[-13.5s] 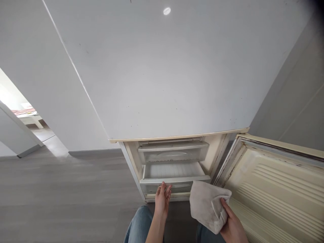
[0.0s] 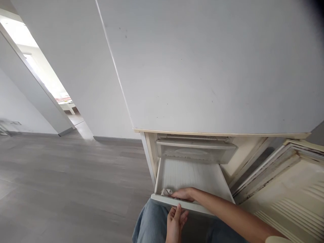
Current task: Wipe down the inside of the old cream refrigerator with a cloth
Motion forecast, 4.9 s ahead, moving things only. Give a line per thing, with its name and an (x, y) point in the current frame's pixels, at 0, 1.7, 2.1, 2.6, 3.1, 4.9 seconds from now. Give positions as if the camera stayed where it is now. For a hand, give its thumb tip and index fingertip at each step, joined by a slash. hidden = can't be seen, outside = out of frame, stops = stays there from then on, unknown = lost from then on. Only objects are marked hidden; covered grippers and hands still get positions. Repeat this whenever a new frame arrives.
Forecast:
white cleaning cloth: (168, 192) (158, 194) (156, 194) (190, 200) (230, 206) (232, 236)
clear-fronted plastic freezer drawer: (191, 184) hidden (194, 188) (193, 185) (190, 185) (188, 167)
right hand: (169, 198)/(173, 205) (158, 206)/(155, 194) (160, 202)/(159, 193) (198, 208)/(190, 197) (238, 225)/(230, 209) (268, 238)/(247, 229)

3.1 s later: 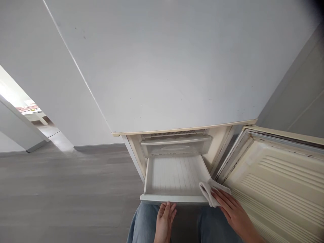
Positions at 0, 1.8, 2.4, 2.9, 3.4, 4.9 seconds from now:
white cleaning cloth: (211, 192) (215, 217) (211, 192) (199, 161) (183, 168) (169, 172)
clear-fronted plastic freezer drawer: (177, 180) (175, 163) stops
left hand: (168, 202)/(169, 204) (167, 158)/(167, 162) (161, 179)/(161, 179) (144, 221)/(143, 214) (139, 226)/(138, 218) unknown
right hand: (218, 206)/(211, 194) (240, 211)/(226, 208) (214, 187)/(214, 185) (191, 162)/(200, 158) (173, 168)/(178, 161) (171, 174)/(163, 170)

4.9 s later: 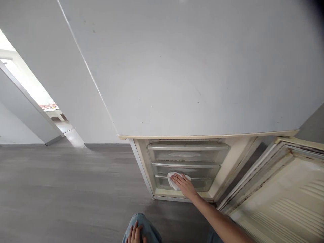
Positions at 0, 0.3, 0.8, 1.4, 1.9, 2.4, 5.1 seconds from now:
white cleaning cloth: (176, 180) (198, 181) (207, 182) (225, 214) (226, 212) (228, 217) hidden
right hand: (179, 182)/(170, 177) (201, 185)/(190, 178) (210, 192)/(205, 178) (230, 207)/(228, 208) (233, 207)/(230, 204) (233, 212)/(232, 210) unknown

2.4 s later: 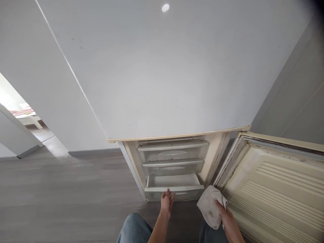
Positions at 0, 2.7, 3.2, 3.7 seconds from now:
white cleaning cloth: (211, 206) hidden hidden (152, 185)
left hand: (168, 189)/(169, 192) (144, 219)/(146, 200) stops

